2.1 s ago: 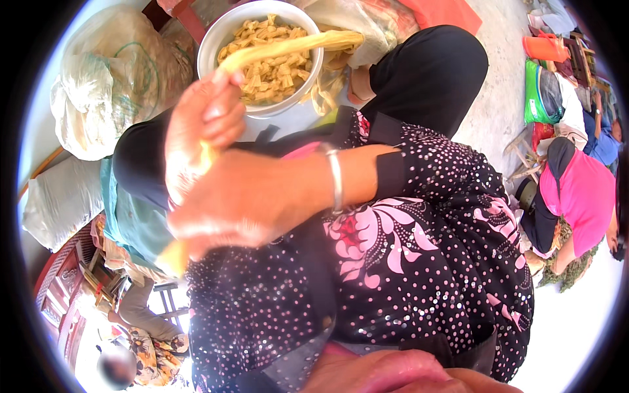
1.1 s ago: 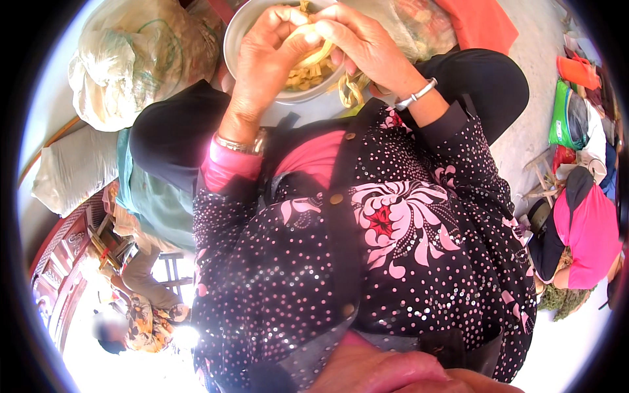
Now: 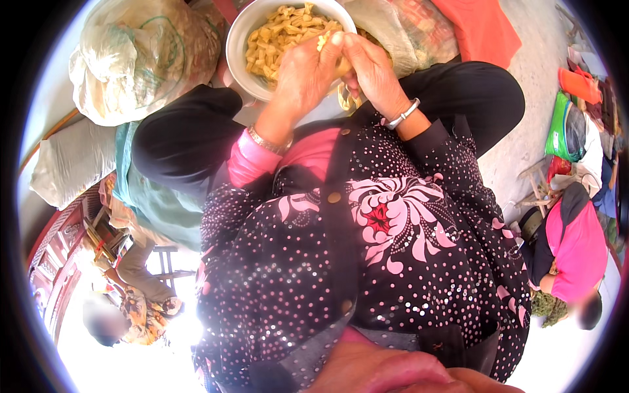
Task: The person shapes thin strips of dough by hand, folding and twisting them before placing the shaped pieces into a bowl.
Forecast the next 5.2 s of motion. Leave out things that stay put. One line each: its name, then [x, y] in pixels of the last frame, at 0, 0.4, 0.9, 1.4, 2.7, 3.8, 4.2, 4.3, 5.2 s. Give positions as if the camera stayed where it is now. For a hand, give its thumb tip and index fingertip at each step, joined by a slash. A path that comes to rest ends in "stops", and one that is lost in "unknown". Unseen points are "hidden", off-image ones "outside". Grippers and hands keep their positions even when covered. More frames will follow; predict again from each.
long yellow dough strip: [334, 54] [339, 66] [332, 55] [310, 60] [208, 169] outside outside outside [297, 28]
left hand: [342, 40]/[341, 38] [323, 34]/[355, 42] [300, 25]/[345, 32] [324, 49]/[326, 53] [60, 278]/[64, 268] unknown
right hand: [348, 40]/[333, 54] [360, 41]/[357, 38] [367, 66]/[367, 68] [339, 75]/[346, 79] [250, 184]/[253, 154] unknown

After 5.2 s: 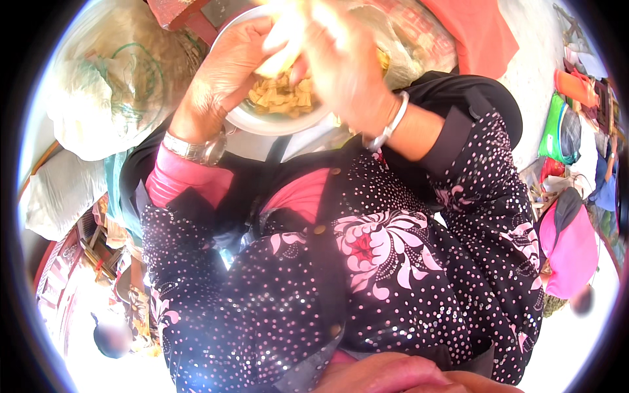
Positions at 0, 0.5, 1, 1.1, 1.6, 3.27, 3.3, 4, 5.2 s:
long yellow dough strip: [282, 51] [296, 21] [289, 24] [290, 23] [304, 12] [284, 20] [285, 22] [249, 18] [187, 231]
left hand: [299, 27]/[312, 36] outside outside outside outside outside/[287, 9] outside/[288, 11] [210, 6]/[216, 5] [55, 316]/[56, 305]
right hand: [282, 33]/[275, 44] [302, 1]/[305, 23] outside/[304, 4] outside/[304, 1] outside/[306, 15] [303, 28]/[301, 36] [302, 29]/[300, 38] [288, 27]/[291, 33] [238, 215]/[249, 200]

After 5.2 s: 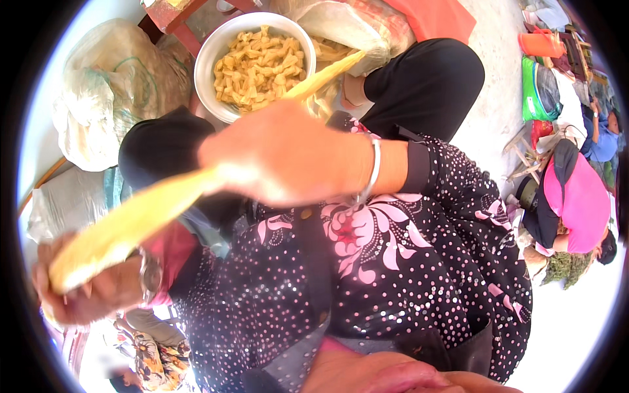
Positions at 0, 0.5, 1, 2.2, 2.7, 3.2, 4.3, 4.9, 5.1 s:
long yellow dough strip: [177, 195] [185, 57] outside [166, 80] [235, 51] [253, 37] [245, 33] [250, 42] [256, 43]
left hand: [47, 283]/[50, 270] [150, 50]/[160, 48] [120, 2]/[126, 3] [229, 59]/[246, 63] [229, 37]/[243, 29] [247, 29]/[246, 20] [229, 6]/[242, 1] [238, 25]/[245, 17] [246, 26]/[254, 18]
right hand: [220, 179]/[230, 164] [216, 61]/[218, 82] outside [180, 84]/[196, 75] [229, 15]/[226, 28] [246, 26]/[251, 47] [258, 18]/[249, 29] [261, 39]/[245, 46] [264, 38]/[245, 43]

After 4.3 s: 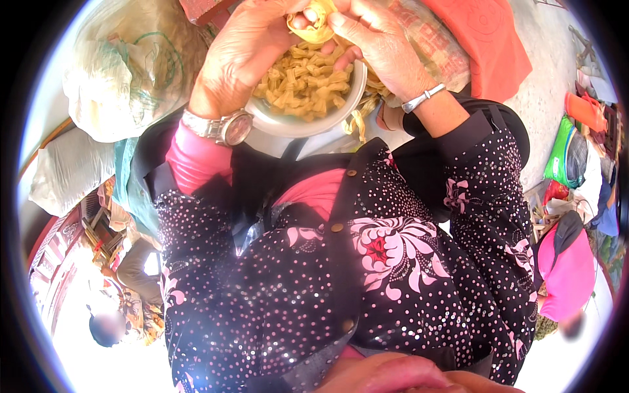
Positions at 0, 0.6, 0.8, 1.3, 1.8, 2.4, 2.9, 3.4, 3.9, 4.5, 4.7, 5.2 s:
long yellow dough strip: [314, 26] [316, 34] [321, 37] [329, 15] [329, 33] [322, 24] [305, 25] [306, 28] [293, 27] [268, 22] [283, 17] [309, 24]
left hand: outside [306, 12]/[315, 5] [314, 16]/[325, 8] [341, 11]/[346, 14] outside/[339, 6] outside/[332, 0] outside/[324, 5] outside/[318, 0] [324, 20]/[327, 20] [304, 19]/[307, 7] [314, 29]/[310, 18] [323, 52]/[327, 28]
right hand: [333, 14]/[317, 20] [329, 36]/[307, 37] [332, 36]/[308, 33] [351, 13]/[327, 17] [350, 6]/[339, 13] [371, 4]/[352, 15] [332, 40]/[333, 55] [338, 46]/[343, 59] [331, 45]/[336, 48] [320, 38]/[310, 37] [309, 33]/[330, 34] [311, 30]/[323, 41]

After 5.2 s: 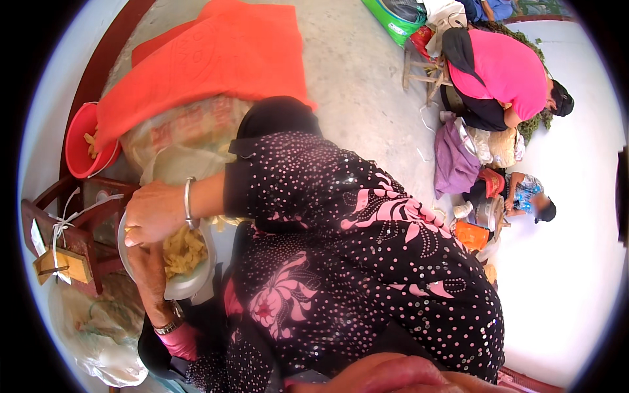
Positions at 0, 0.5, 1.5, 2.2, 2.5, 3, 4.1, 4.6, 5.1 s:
long yellow dough strip: [131, 234] [128, 226] [108, 264] [120, 270] [120, 275] [134, 242] [135, 221] [170, 231] [179, 220]
left hand: [154, 233]/[141, 217] [139, 233]/[124, 213] [111, 250]/[108, 230] [130, 245]/[124, 237] [129, 245]/[128, 242] [126, 250]/[124, 243] [143, 237]/[124, 224] [177, 243]/[156, 226] [184, 241]/[160, 219]
right hand: [132, 244]/[146, 232] [112, 207]/[130, 210] [118, 252]/[132, 249] [136, 253]/[142, 254] [135, 255]/[150, 252] [143, 231]/[157, 225] [141, 233]/[154, 231] [159, 213]/[185, 225] [177, 246]/[172, 234]

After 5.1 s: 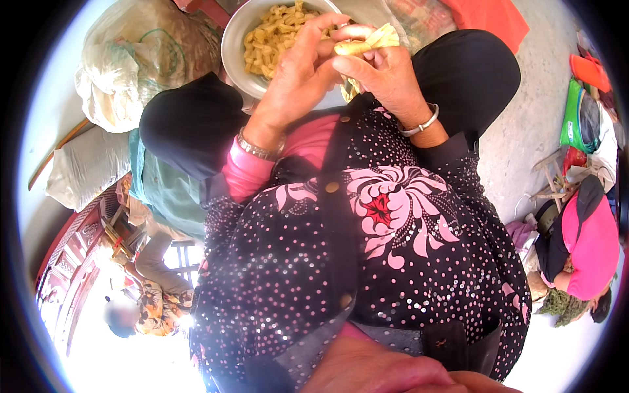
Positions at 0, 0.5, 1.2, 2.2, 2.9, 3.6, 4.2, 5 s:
long yellow dough strip: [366, 42] [382, 57] [392, 63] [385, 55] [309, 77] [317, 66] [284, 60] [201, 161]
left hand: [340, 62]/[343, 23] [356, 71]/[358, 33] [371, 74]/[368, 45] [356, 64]/[361, 58] [351, 70]/[342, 60] [309, 58]/[308, 55] [209, 59]/[207, 51] [72, 213]/[81, 221]
right hand: [341, 54]/[340, 43] [336, 67]/[348, 66] [374, 63]/[371, 62] [390, 60]/[387, 62] [352, 70]/[353, 64] [347, 82]/[361, 80] [348, 69]/[358, 63] [243, 150]/[270, 121]

